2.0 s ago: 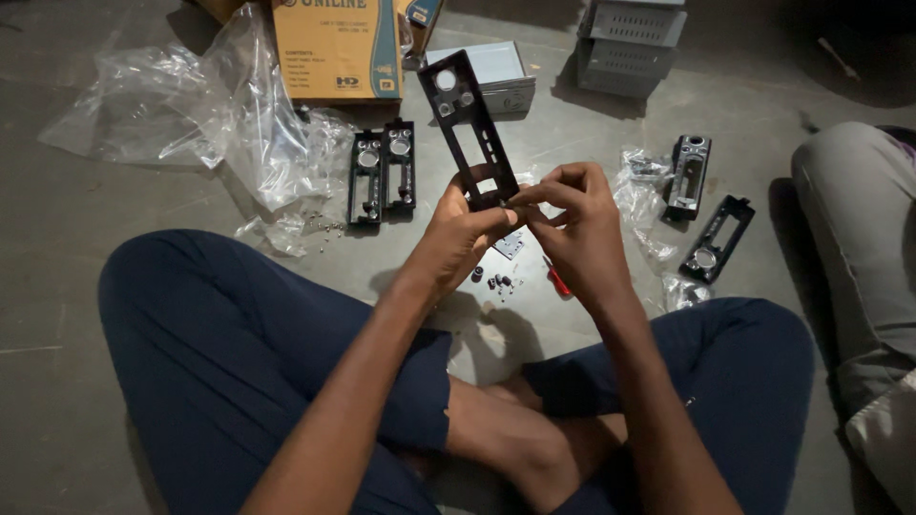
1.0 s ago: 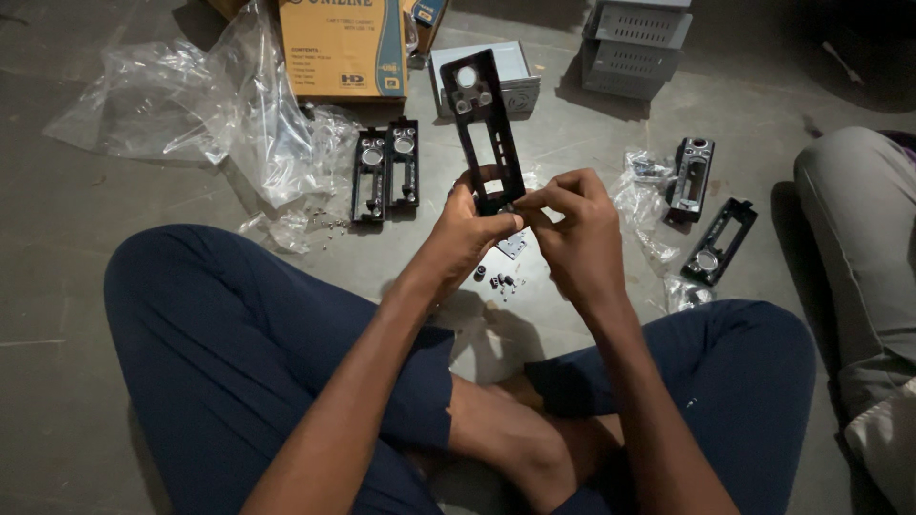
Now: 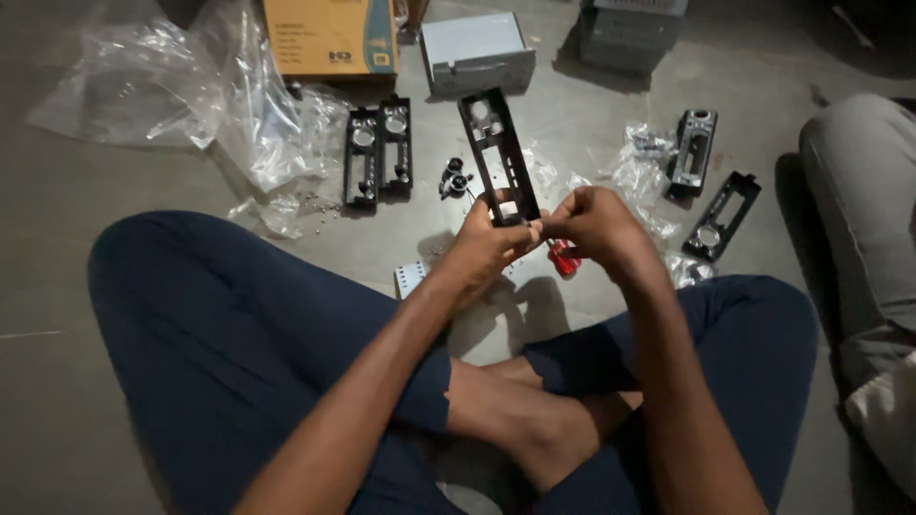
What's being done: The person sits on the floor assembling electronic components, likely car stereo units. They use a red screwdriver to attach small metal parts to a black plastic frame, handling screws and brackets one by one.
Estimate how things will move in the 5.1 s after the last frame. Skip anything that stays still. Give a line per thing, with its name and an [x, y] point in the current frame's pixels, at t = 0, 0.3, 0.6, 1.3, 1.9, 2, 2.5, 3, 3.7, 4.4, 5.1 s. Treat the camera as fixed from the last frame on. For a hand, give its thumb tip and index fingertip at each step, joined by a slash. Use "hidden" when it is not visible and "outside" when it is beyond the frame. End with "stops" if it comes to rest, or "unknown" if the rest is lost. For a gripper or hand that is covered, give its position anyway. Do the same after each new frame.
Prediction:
black plastic stereo faceplate frame: [498, 160] [500, 182] [501, 184] [496, 188] [490, 182] [488, 179] [479, 175] [479, 174] [480, 173] [476, 170] [471, 101]
stubby red screwdriver: [563, 257] [563, 257] [563, 257] [563, 257] [563, 250] [564, 241] [563, 172] [545, 177] [539, 179] [538, 180] [527, 186]
left hand: [533, 229]/[518, 200] [534, 231]/[533, 222] [533, 228]/[517, 233] [526, 222]/[531, 224] [516, 214]/[514, 220] [516, 215]/[513, 218] [508, 209]/[513, 211] [511, 206]/[522, 211] [511, 207]/[517, 210] [513, 205]/[514, 204] [507, 185]/[478, 134]
right hand: [539, 223]/[555, 231] [540, 226]/[555, 234] [539, 228]/[558, 233] [537, 226]/[556, 232] [560, 269]/[577, 246] [568, 262]/[580, 250] [564, 175]/[562, 140] [541, 189]/[539, 149] [528, 192]/[533, 152] [524, 193]/[530, 160] [536, 166]/[538, 211]

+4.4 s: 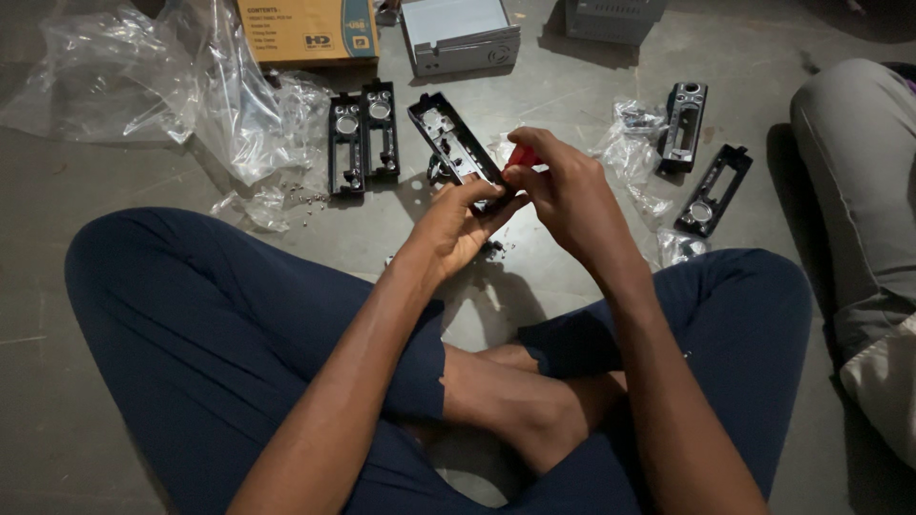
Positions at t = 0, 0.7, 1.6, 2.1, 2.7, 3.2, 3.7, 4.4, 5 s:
black plastic stereo faceplate frame: [458, 152] [448, 79] [458, 85] [465, 86] [464, 86] [462, 84] [473, 90] [474, 86] [470, 82]
stubby red screwdriver: [521, 159] [509, 166] [499, 171] [494, 171] [487, 173] [492, 173] [493, 173] [486, 172] [484, 171]
left hand: [498, 187]/[499, 186] [490, 166]/[457, 114] [479, 165]/[470, 106] [479, 165]/[471, 107] [474, 163]/[465, 100] [471, 167]/[456, 99] [473, 166]/[453, 101] [473, 169]/[459, 107] [464, 158]/[452, 104]
right hand: [507, 174]/[512, 138] [519, 145]/[523, 192] [518, 146]/[497, 199] [504, 161]/[490, 197] [493, 166]/[481, 187] [486, 177]/[490, 186] [483, 170]/[497, 173] [477, 187]/[503, 187] [479, 183]/[503, 183]

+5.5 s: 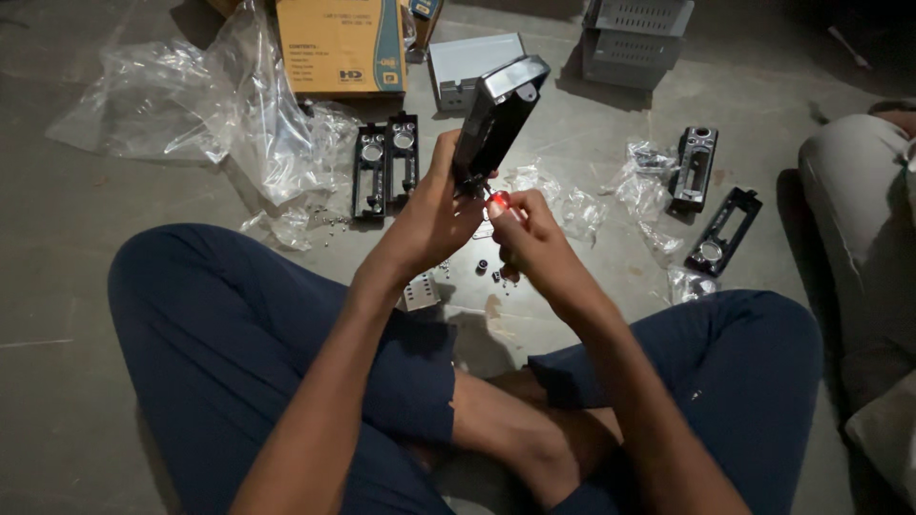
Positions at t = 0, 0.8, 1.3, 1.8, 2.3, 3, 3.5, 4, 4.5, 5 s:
left hand: [485, 197]/[475, 137] [485, 198]/[477, 144] [481, 193]/[470, 137] [483, 201]/[470, 140] [483, 203]/[481, 157] [483, 201]/[477, 157] [483, 200]/[471, 155] [484, 201]/[471, 142] [483, 200]/[467, 154] [481, 205]/[472, 154]
right hand: [498, 209]/[496, 217] [492, 212]/[506, 212] [497, 207]/[499, 215] [516, 188]/[502, 234] [508, 191]/[481, 229] [506, 191]/[494, 227] [507, 194]/[491, 230] [487, 211]/[500, 215] [491, 200]/[495, 218] [506, 193]/[492, 234]

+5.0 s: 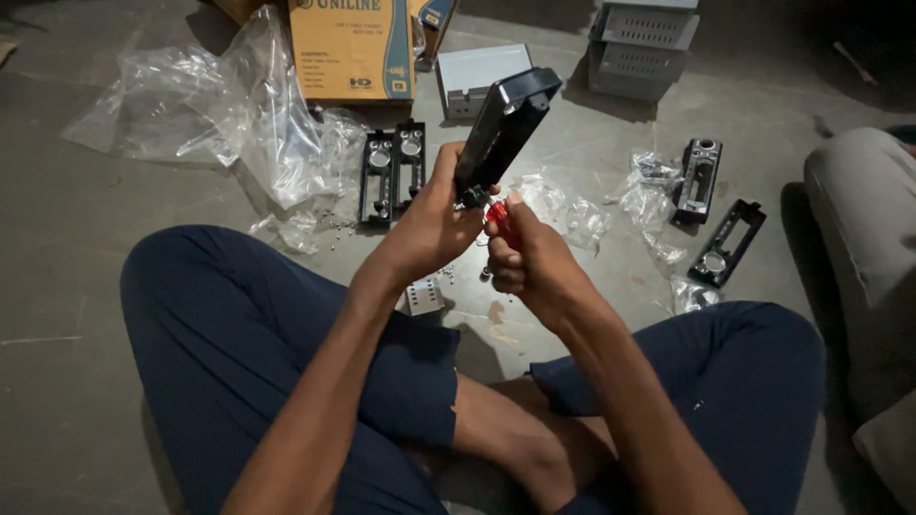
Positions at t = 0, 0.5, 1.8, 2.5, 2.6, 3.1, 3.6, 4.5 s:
black plastic stereo faceplate frame: [502, 134] [434, 111] [470, 102] [477, 105] [475, 106] [469, 113] [388, 100] [384, 104]
stubby red screwdriver: [501, 220] [539, 198] [537, 217] [540, 215] [541, 214] [557, 212] [570, 232] hidden
left hand: [487, 209]/[480, 159] [466, 200]/[459, 149] [502, 219]/[509, 173] [505, 223]/[513, 188] [504, 222]/[511, 180] [467, 161]/[516, 159] [437, 143]/[436, 140] [392, 127]/[426, 129]
right hand: [513, 198]/[497, 238] [529, 203]/[529, 192] [507, 202]/[529, 204] [511, 196]/[531, 205] [509, 198]/[528, 207] [523, 193]/[525, 198] [551, 234]/[569, 219] [534, 276]/[536, 273]

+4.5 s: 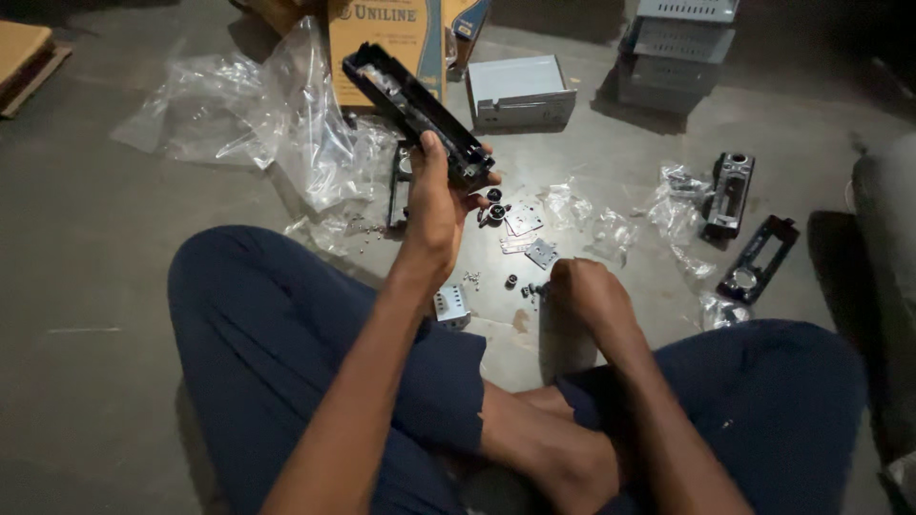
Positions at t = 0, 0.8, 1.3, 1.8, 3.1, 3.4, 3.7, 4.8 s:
black plastic stereo faceplate frame: [418, 113] [483, 164] [499, 187] [516, 192] [523, 197] [524, 194] [528, 196] [483, 197]
left hand: [426, 135]/[458, 137] [537, 193]/[511, 162] [557, 211]/[516, 157] [571, 212]/[544, 163] [573, 227]/[569, 179] [568, 227]/[561, 173] [569, 228]/[565, 176] [544, 214]/[540, 203]
right hand: [558, 285]/[560, 282] [600, 201]/[599, 189] [581, 199]/[598, 188] [587, 198]/[609, 199] [597, 212]/[601, 203] [592, 211]/[593, 205] [595, 210]/[592, 208] [565, 218]/[568, 219]

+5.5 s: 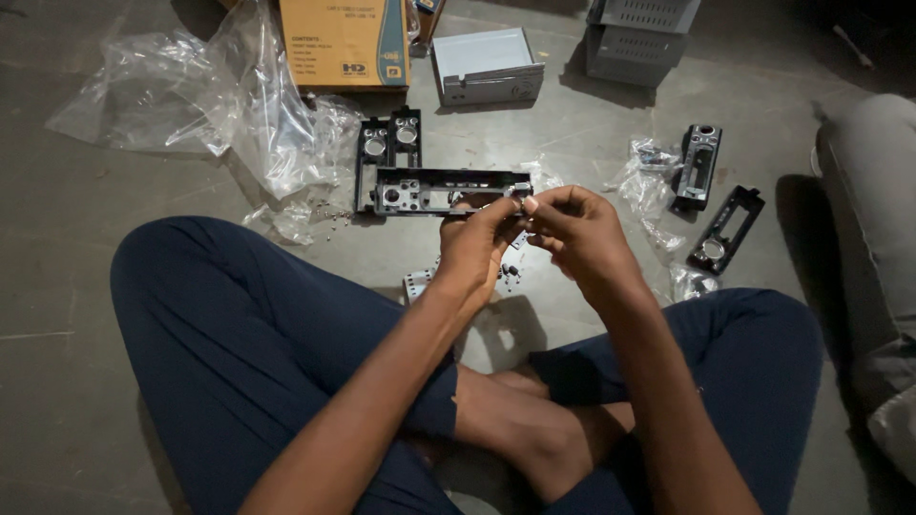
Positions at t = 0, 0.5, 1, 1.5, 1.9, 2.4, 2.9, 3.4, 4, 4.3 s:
black plastic stereo faceplate frame: [452, 192] [462, 174] [499, 193] [435, 174] [429, 181] [442, 177] [455, 190] stops
left hand: [511, 202]/[507, 200] [514, 199]/[511, 188] [520, 203]/[517, 172] [489, 191]/[484, 185] [483, 190]/[478, 187] [494, 189]/[495, 185] [506, 192]/[503, 185] stops
right hand: [530, 198]/[532, 207] [559, 196]/[540, 210] [537, 217]/[514, 204] [547, 199]/[540, 222] [550, 198]/[534, 190] [520, 198]/[521, 196] [528, 194]/[526, 196] [531, 194]/[528, 195] [532, 194]/[534, 201] [532, 200]/[532, 204]

